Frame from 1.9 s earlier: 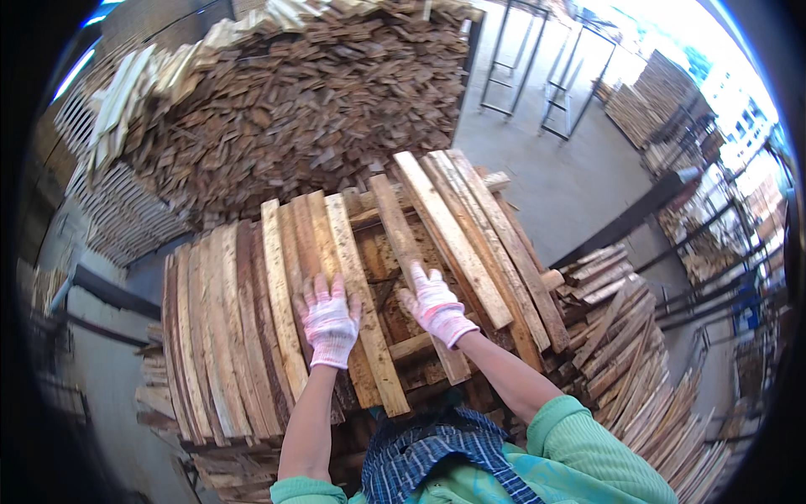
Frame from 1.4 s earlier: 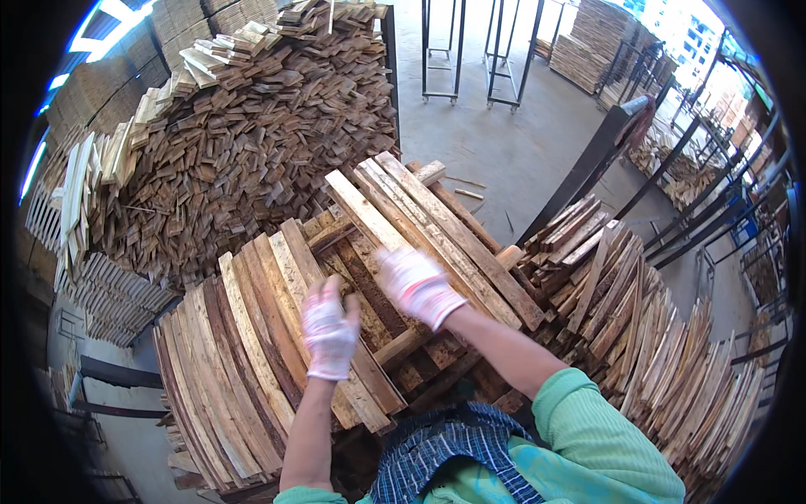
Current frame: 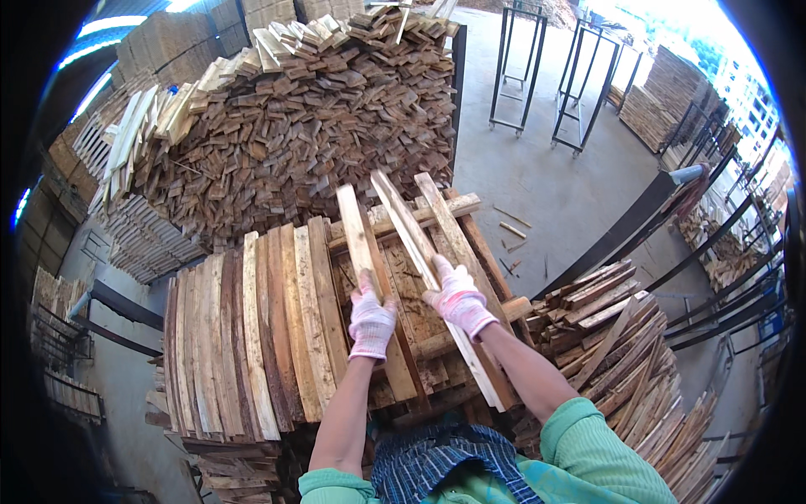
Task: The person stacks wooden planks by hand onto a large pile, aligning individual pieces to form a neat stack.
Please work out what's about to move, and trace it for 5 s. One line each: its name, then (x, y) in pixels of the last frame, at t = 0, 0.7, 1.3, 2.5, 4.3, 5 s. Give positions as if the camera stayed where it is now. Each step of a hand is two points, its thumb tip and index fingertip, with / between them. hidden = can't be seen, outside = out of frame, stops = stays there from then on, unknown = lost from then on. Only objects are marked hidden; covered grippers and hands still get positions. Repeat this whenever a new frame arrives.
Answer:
pale wide plank: (369, 283) (353, 307) (353, 307) (353, 307) (369, 303) (363, 299)
long tan wooden slat: (435, 283) (500, 261) (488, 249) (265, 283) (256, 245) (256, 245)
dark reddish wooden slat: hidden (388, 299) (462, 242) (274, 439) (288, 435) (309, 417)
left hand: (388, 297)/(361, 266) (404, 309)/(384, 280) (479, 246)/(451, 227) (255, 431)/(257, 427) (274, 422)/(282, 421) (307, 412)/(317, 417)
right hand: (430, 291)/(442, 252) (494, 273)/(503, 242) (491, 258)/(496, 240) (286, 304)/(264, 284) (349, 292)/(363, 269) (341, 297)/(348, 267)

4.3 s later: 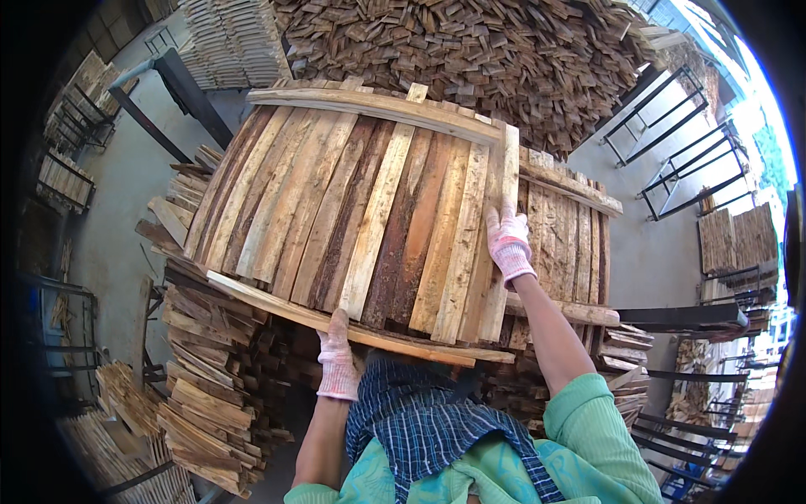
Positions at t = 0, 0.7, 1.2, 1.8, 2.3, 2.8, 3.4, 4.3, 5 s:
pale wide plank: (505, 233) (505, 227) (502, 217) stops
dark reddish wooden slat: (340, 328) (376, 316) (258, 262) (317, 247) hidden hidden hidden hidden hidden
bundle of wooden planks: hidden hidden hidden hidden hidden (595, 414) (593, 414) (580, 413) (549, 413)
left hand: (339, 307)/(334, 306) (391, 313)/(374, 317) (302, 285)/(310, 270) (308, 258)/(319, 225) (485, 314)/(513, 282) (563, 396)/(567, 375) (557, 417)/(561, 391) (548, 424)/(548, 403) (549, 418)/(536, 406)
right hand: (489, 211)/(508, 198) (485, 212)/(504, 187) (414, 321)/(393, 273) (388, 278)/(365, 257) (532, 358)/(547, 343) (560, 448)/(572, 457) (578, 434)/(566, 448) (552, 426)/(548, 437) (502, 442)/(517, 435)

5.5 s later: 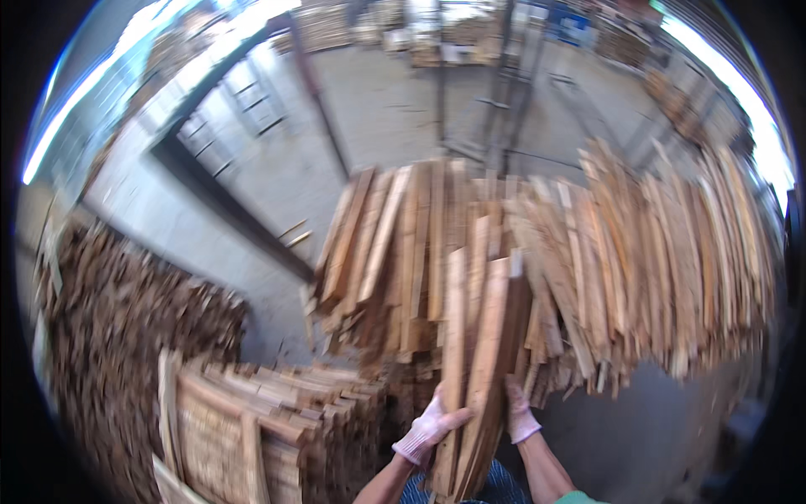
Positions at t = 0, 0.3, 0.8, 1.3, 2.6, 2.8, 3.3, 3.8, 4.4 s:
bundle of wooden planks: (479, 359) (453, 330) outside outside hidden hidden hidden hidden hidden
long knotty plank: hidden hidden hidden hidden (219, 409) (212, 408) (218, 398) (229, 423) (213, 473)
light yellow plank: hidden hidden hidden hidden (219, 462) (220, 467) (218, 471) (215, 498) (221, 498)
thin golden plank: hidden hidden hidden hidden hidden (211, 483) (205, 489) outside hidden
left hand: (471, 410)/(452, 380) (453, 458)/(413, 383) outside outside (224, 488)/(202, 487) (232, 450)/(203, 457) (223, 473)/(188, 464) outside outside
right hand: (510, 383)/(500, 372) (519, 367)/(495, 340) outside outside (206, 417)/(205, 382) (210, 412)/(190, 371) (209, 404)/(191, 365) (240, 436)/(212, 405) (215, 475)/(192, 448)

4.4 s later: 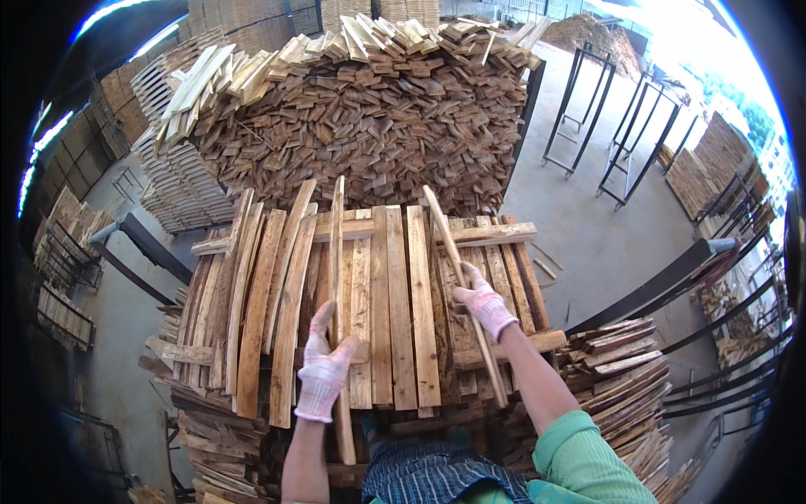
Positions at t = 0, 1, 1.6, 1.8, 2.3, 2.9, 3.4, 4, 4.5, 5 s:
long knotty plank: (466, 296) (320, 305) stops
thin golden plank: (339, 315) (275, 295) (275, 295) (275, 295) (275, 295) (275, 295) (242, 286) hidden hidden hidden
dark brown plank: hidden (258, 277) (259, 307) (286, 302) (445, 293) (439, 302) stops
orange-tan planks: hidden hidden hidden hidden (269, 297) (256, 310) (193, 307) (228, 290) (220, 292) (275, 294)
bunch of narrow slats: hidden hidden hidden hidden hidden hidden (238, 318) (251, 313) (425, 278) (508, 302)
left hand: (354, 338)/(332, 302) (266, 342)/(258, 326) (257, 317)/(250, 302) (302, 323)/(271, 279) (439, 325)/(413, 287) (271, 339)/(237, 298) (214, 319)/(197, 290) (238, 300)/(217, 281) (218, 301)/(215, 282) (279, 318)/(252, 290)
right hand: (458, 295)/(467, 263) (322, 300)/(334, 272) (487, 223)/(494, 216) (546, 209)/(557, 201) (438, 253)/(459, 248) (407, 253)/(424, 227) (278, 265)/(299, 246) (245, 305)/(281, 282) (421, 294)/(466, 240) (497, 297)/(524, 271)

